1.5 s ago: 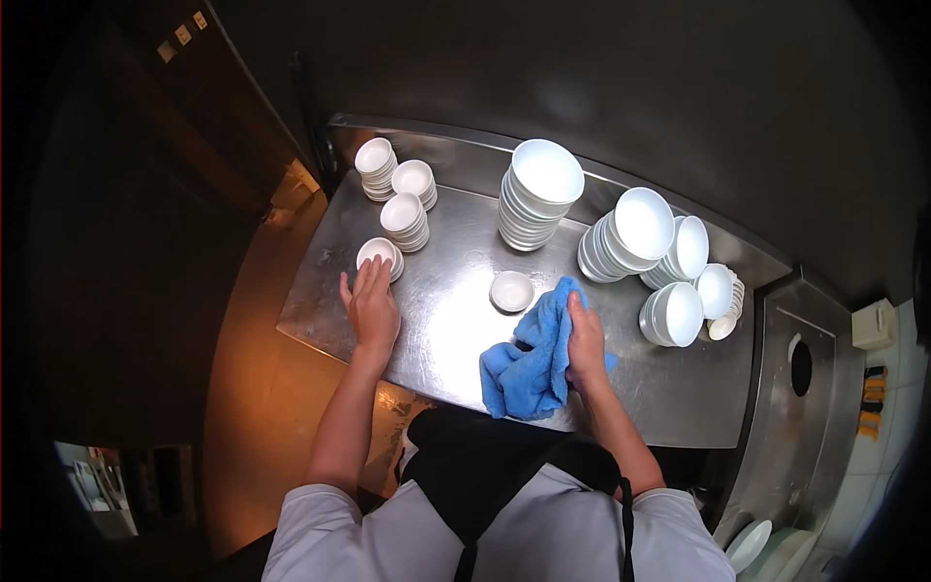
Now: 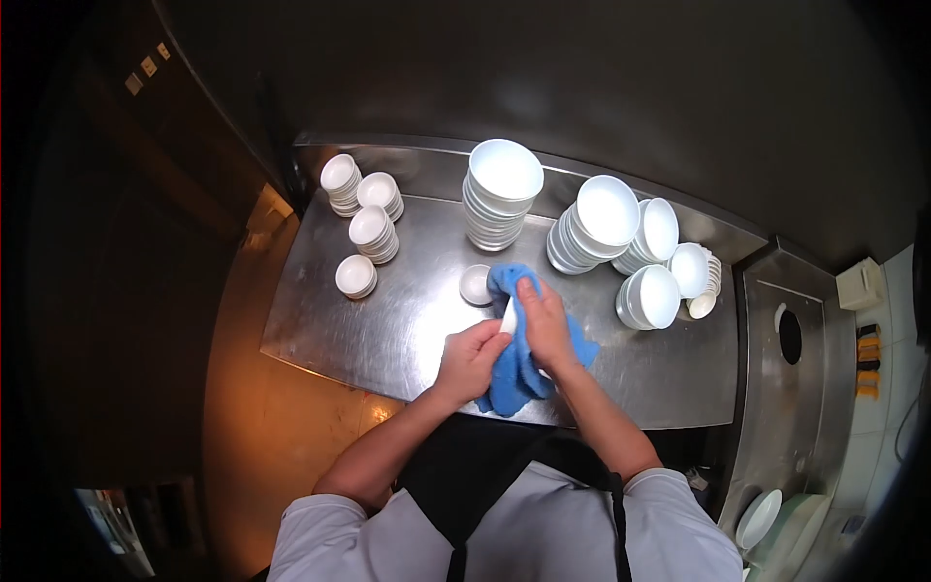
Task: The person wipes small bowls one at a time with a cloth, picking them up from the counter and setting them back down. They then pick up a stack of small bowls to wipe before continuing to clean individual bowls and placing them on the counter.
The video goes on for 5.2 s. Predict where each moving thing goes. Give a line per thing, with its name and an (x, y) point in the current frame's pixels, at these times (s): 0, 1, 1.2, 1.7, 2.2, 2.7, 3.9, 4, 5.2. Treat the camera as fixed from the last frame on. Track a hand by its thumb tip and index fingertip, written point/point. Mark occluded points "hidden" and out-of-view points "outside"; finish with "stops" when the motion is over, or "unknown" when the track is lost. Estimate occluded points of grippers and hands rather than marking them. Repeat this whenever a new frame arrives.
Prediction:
blue cloth: (521, 356) (519, 338) (510, 356) (520, 342) (498, 356) (511, 352) (531, 346) (531, 338) (518, 333)
small white bowl: (509, 316) (468, 325) (509, 313) (512, 313) (346, 275) stops
small white bowl: (477, 284) (477, 284) (477, 284) (477, 284) (477, 284) (477, 284) (482, 305) hidden hidden
left hand: (498, 332)/(511, 333) (452, 293)/(481, 293) (487, 308)/(511, 308) (519, 342)/(523, 320) (364, 295)/(362, 278) (475, 317)/(474, 293) (466, 297)/(478, 279) (460, 295)/(483, 282) (473, 313)/(487, 307)
right hand: (515, 285)/(504, 278) (482, 347)/(476, 325) (534, 294)/(531, 296) (537, 288)/(511, 295) (535, 295)/(515, 312) (569, 290)/(544, 301) (495, 304)/(492, 288) (480, 325)/(481, 294) (471, 333)/(484, 297)

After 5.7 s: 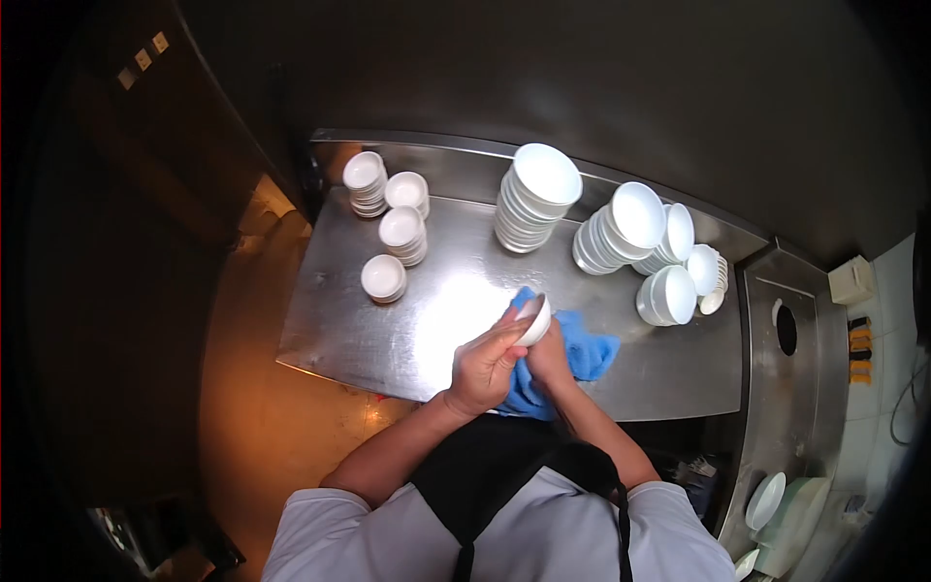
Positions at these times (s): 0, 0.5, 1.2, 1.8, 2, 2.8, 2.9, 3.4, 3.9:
blue cloth: (570, 356) (537, 357) (648, 377) (686, 392) stops
small white bowl: (532, 320) (382, 273) stops
stack of small white bowls: (716, 292) (716, 292) (716, 292) (716, 292) (716, 292) (714, 302) (713, 310) (726, 335) (696, 349)
left hand: (523, 343)/(527, 324) (388, 297)/(390, 282) (578, 382)/(589, 365) (737, 371)/(743, 356) (758, 312)/(756, 296) (732, 339)/(722, 305) (726, 338)/(707, 306) (740, 332)/(724, 314) (706, 339)/(695, 323)
right hand: (525, 306)/(517, 314) (590, 304)/(568, 302) (752, 376)/(731, 369) (735, 341)/(744, 332) (729, 320)/(748, 289) (716, 312)/(727, 280) (717, 312)/(727, 285) (750, 333)/(739, 309) (738, 277)/(743, 260)

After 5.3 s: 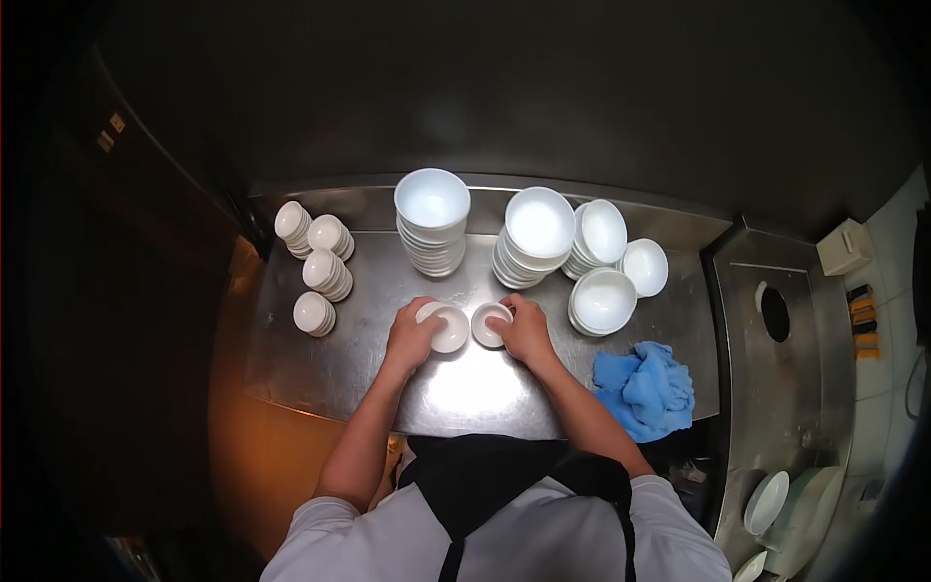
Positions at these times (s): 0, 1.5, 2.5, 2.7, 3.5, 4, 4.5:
blue cloth: (643, 390) (643, 390) (643, 390) (643, 390) (633, 390) (599, 384) (556, 375)
stack of small white bowls: (442, 327) (439, 319) (432, 303) (443, 295) stops
short stack of small white bowls: (492, 324) (483, 295) stops
short stack of small white bowls: hidden (453, 330) (510, 331) (524, 329) (521, 311) stops
small white bowl: hidden hidden hidden hidden (526, 305) (516, 321) hidden
left hand: (442, 321)/(439, 306) (453, 351)/(438, 299) (447, 323)/(415, 284) (453, 319)/(419, 284) (532, 337)/(534, 322) (505, 335)/(511, 335) (464, 376)/(474, 373)
right hand: (492, 319)/(504, 304) (462, 313)/(465, 309) (520, 315)/(516, 314) (537, 321)/(540, 321) (642, 389)/(656, 384) (543, 391)/(544, 376) (471, 376)/(473, 363)

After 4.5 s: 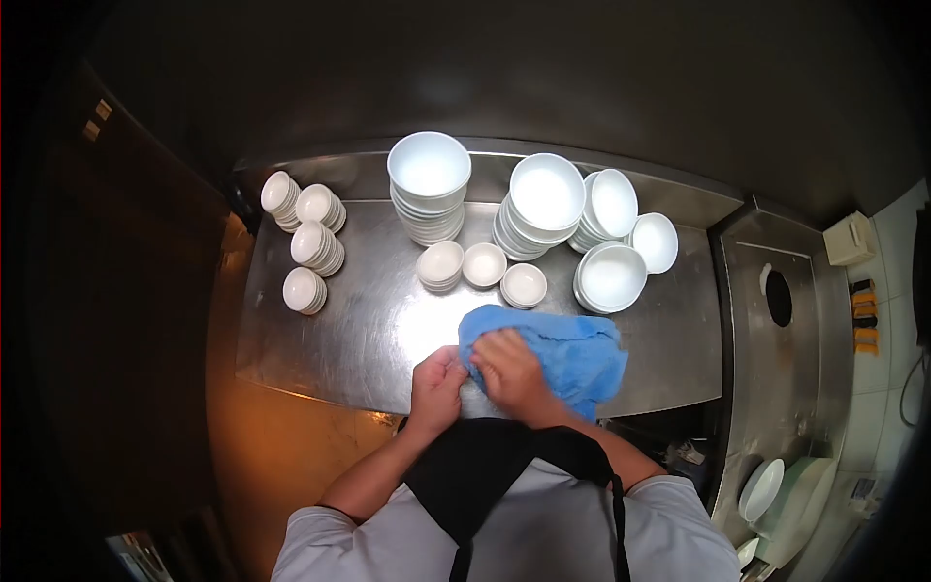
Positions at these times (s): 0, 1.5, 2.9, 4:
small white bowl: hidden (448, 360) (297, 288) (296, 288)
left hand: (465, 358)/(475, 354) (435, 328)/(471, 332) (310, 310)/(306, 290) (476, 330)/(487, 323)
right hand: (473, 358)/(475, 345) (468, 391)/(460, 381) (531, 312)/(525, 317) (478, 338)/(475, 308)

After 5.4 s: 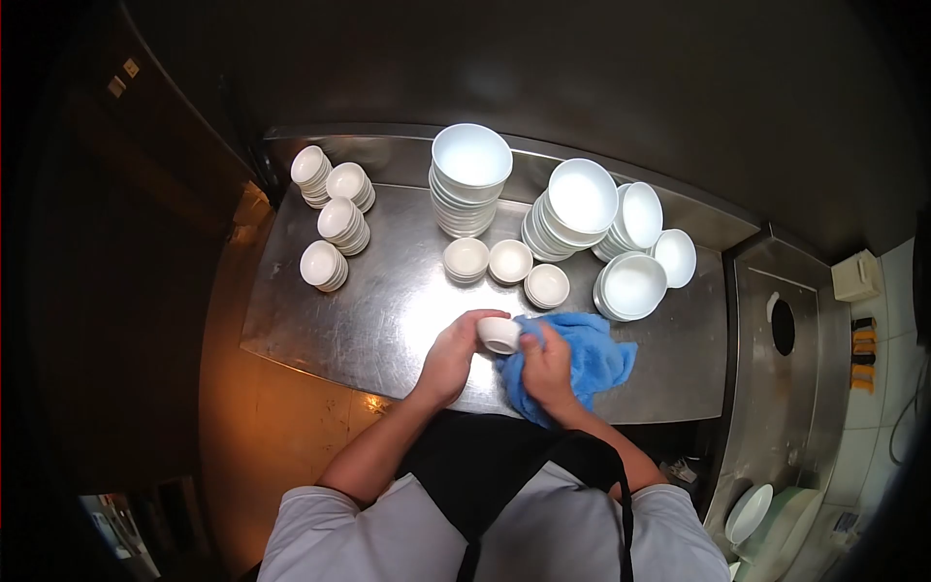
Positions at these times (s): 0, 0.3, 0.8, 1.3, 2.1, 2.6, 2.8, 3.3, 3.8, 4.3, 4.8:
small white bowl: (499, 335) (459, 313) (372, 268) (372, 268) (372, 268) (372, 268) (372, 268) (372, 268) (372, 268) hidden hidden
small white bowl: (465, 258) (465, 258) (465, 258) (463, 253) (519, 327) (481, 334) (480, 324) (507, 321) (513, 330) (369, 263) (373, 268)
left hand: (475, 317)/(498, 316) (451, 330)/(453, 324) (441, 282)/(434, 258) (469, 261)/(470, 254) (507, 340)/(517, 336) (474, 298)/(512, 310) (466, 296)/(498, 303) (509, 328)/(518, 320) (493, 347)/(500, 332) (380, 284)/(380, 267) (473, 280)/(472, 266)
right hand: (520, 333)/(516, 334) (563, 308)/(563, 297) (558, 312)/(546, 311) (552, 311)/(540, 311) (532, 302)/(521, 286) (499, 363)/(484, 345) (497, 353)/(489, 336) (528, 323)/(525, 296) (529, 310)/(511, 321) (524, 313)/(524, 312) (510, 341)/(520, 314)

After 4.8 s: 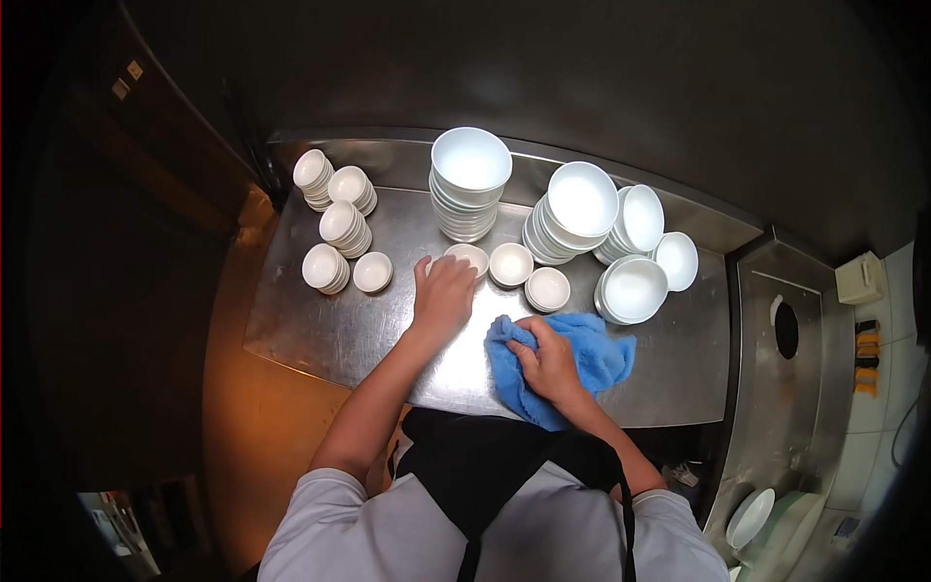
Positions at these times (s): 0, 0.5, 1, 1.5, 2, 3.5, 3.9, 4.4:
blue cloth: (570, 362) (570, 353) (578, 361) (572, 355) (574, 354) (565, 364) (561, 355) (529, 356)
small white bowl: (465, 262) (495, 293) (529, 329) (478, 332) (480, 325) (373, 269) stops
small white bowl: hidden (466, 263) (466, 263) (466, 263) (466, 263) (463, 261) (458, 284) (450, 318)
left hand: (473, 283)/(472, 269) (502, 330)/(513, 325) (515, 350)/(525, 350) (472, 300)/(506, 303) (470, 302)/(512, 311) (465, 282)/(466, 272) (488, 315)/(499, 314) (438, 324)/(454, 324)
right hand: (510, 345)/(519, 318) (498, 329)/(501, 302) (546, 300)/(517, 296) (488, 361)/(482, 332) (489, 352)/(488, 331) (533, 316)/(528, 324) (491, 307)/(494, 279) (475, 296)/(465, 286)

